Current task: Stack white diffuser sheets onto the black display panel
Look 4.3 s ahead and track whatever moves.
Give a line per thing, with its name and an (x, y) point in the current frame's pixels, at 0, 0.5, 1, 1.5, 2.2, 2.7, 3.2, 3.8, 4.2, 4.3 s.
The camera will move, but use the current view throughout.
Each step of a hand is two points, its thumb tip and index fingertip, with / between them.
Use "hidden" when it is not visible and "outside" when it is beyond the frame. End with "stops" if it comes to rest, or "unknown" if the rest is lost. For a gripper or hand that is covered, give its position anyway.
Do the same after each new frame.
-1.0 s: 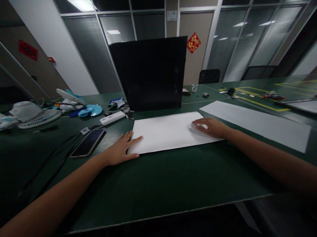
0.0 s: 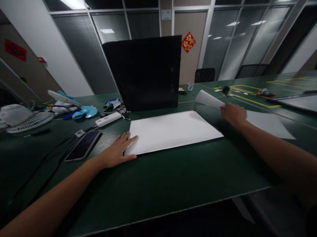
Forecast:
black display panel: hidden hidden hidden hidden hidden (176, 135) (174, 133) (200, 145) (241, 146) (245, 146)
translucent white diffuser sheet: (245, 117) (184, 127) (177, 128) (171, 131) (173, 128) (174, 128) (172, 126) (197, 132) (238, 130) (242, 130)
left hand: (137, 155)/(137, 136) (137, 155)/(135, 135) (137, 155)/(133, 133) (137, 155)/(135, 133) (136, 155)/(136, 136) (136, 158)/(136, 135) (130, 150)/(137, 148) (144, 147)/(152, 146) (183, 131)/(186, 130) (187, 129)/(191, 127)
right hand: (221, 108)/(227, 109) (186, 138)/(181, 130) (206, 117)/(214, 113) (192, 123)/(194, 119) (212, 111)/(209, 107) (210, 113)/(210, 104) unknown

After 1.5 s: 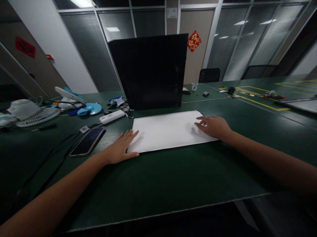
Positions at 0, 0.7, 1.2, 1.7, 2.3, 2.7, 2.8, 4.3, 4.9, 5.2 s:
black display panel: hidden hidden (179, 135) (178, 133) (203, 145) (247, 147) (250, 148) (220, 129) (180, 129) (177, 133)
translucent white diffuser sheet: (174, 130) (177, 127) (177, 127) (176, 126) (201, 134) (243, 133) (247, 133) hidden (262, 118) (205, 122)
left hand: (139, 154)/(138, 132) (139, 153)/(138, 134) (138, 156)/(139, 133) (133, 148)/(140, 146) (147, 146)/(155, 145) (187, 131)/(190, 130) (190, 129)/(194, 127) (181, 148)/(200, 140) (135, 166)/(158, 152) (145, 153)/(152, 146)
right hand: (195, 124)/(197, 119) (216, 112)/(213, 108) (215, 114)/(215, 105) unknown

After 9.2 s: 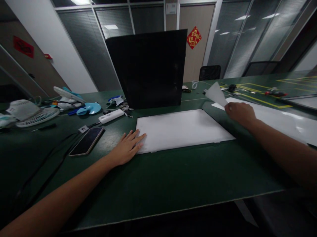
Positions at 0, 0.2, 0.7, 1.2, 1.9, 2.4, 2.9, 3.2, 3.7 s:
translucent white diffuser sheet: (258, 115) (209, 121) (182, 127) (170, 137) (170, 137) (170, 137) (170, 137) (170, 137) hidden
glossy white sheet: (282, 120) (282, 120) (282, 120) (268, 118) (216, 115) (196, 122) (181, 125) (178, 126) (179, 128)
left hand: (142, 143)/(145, 134) (144, 144)/(145, 134) (146, 148)/(143, 131) (147, 153)/(144, 140) (147, 152)/(144, 133) (147, 152)/(144, 134) (147, 152)/(145, 132) (146, 152)/(148, 137) (144, 152)/(148, 143)
right hand: (226, 107)/(228, 110) (203, 123)/(200, 122) (194, 132)/(184, 124) (233, 111)/(246, 110) (205, 118)/(206, 112) (209, 116)/(212, 110) (205, 119)/(206, 116) (204, 122)/(202, 116) (212, 114)/(209, 106)

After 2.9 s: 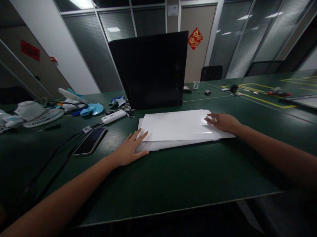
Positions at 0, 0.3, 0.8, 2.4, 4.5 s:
glossy white sheet: (182, 126) (179, 127) (180, 128) (185, 123) (249, 129)
left hand: (149, 152)/(147, 132) (148, 152)/(149, 137) (146, 152)/(149, 143) (137, 152)/(150, 141) (189, 128)/(194, 126)
right hand: (206, 120)/(208, 116) (205, 122)/(203, 116) (213, 115)/(210, 107) (220, 109)/(216, 104) unknown

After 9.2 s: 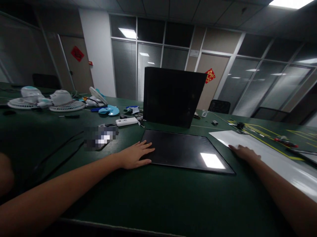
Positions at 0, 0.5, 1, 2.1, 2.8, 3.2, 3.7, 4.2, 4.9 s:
translucent white diffuser sheet: hidden hidden hidden (264, 159) (264, 159) (275, 160) (270, 158) (217, 143) (182, 147)
glossy white sheet: (264, 156) (261, 156) (256, 152) (180, 148) (179, 149) (186, 146) (186, 146) (186, 146) hidden

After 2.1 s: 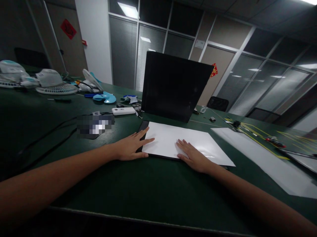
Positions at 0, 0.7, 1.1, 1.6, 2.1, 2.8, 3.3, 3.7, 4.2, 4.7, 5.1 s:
translucent white diffuser sheet: hidden hidden hidden hidden (269, 155) (269, 155) (264, 158) (263, 158) (189, 142) (184, 142) (180, 142)
translucent white diffuser sheet: (258, 157) (258, 157) (268, 158) (263, 156) (215, 139) (179, 141) (177, 142) (177, 142) hidden hidden hidden
glossy white sheet: (183, 142) (182, 143) (190, 140) (190, 140) (190, 140) hidden hidden hidden hidden hidden hidden
left hand: (148, 156)/(154, 138) (148, 152)/(146, 137) (148, 156)/(148, 138) (149, 154)/(148, 137) (149, 154)/(149, 137) (148, 154)/(149, 134) (148, 153)/(149, 138) unknown
right hand: (178, 157)/(175, 143) (214, 138)/(218, 142) (221, 136)/(224, 135) (234, 146)/(238, 145) (201, 140)/(195, 135) (187, 155)/(179, 148) (234, 145)/(241, 146) (234, 142)/(235, 142) (186, 155)/(181, 152) (182, 162)/(173, 152) (208, 135)/(206, 128)

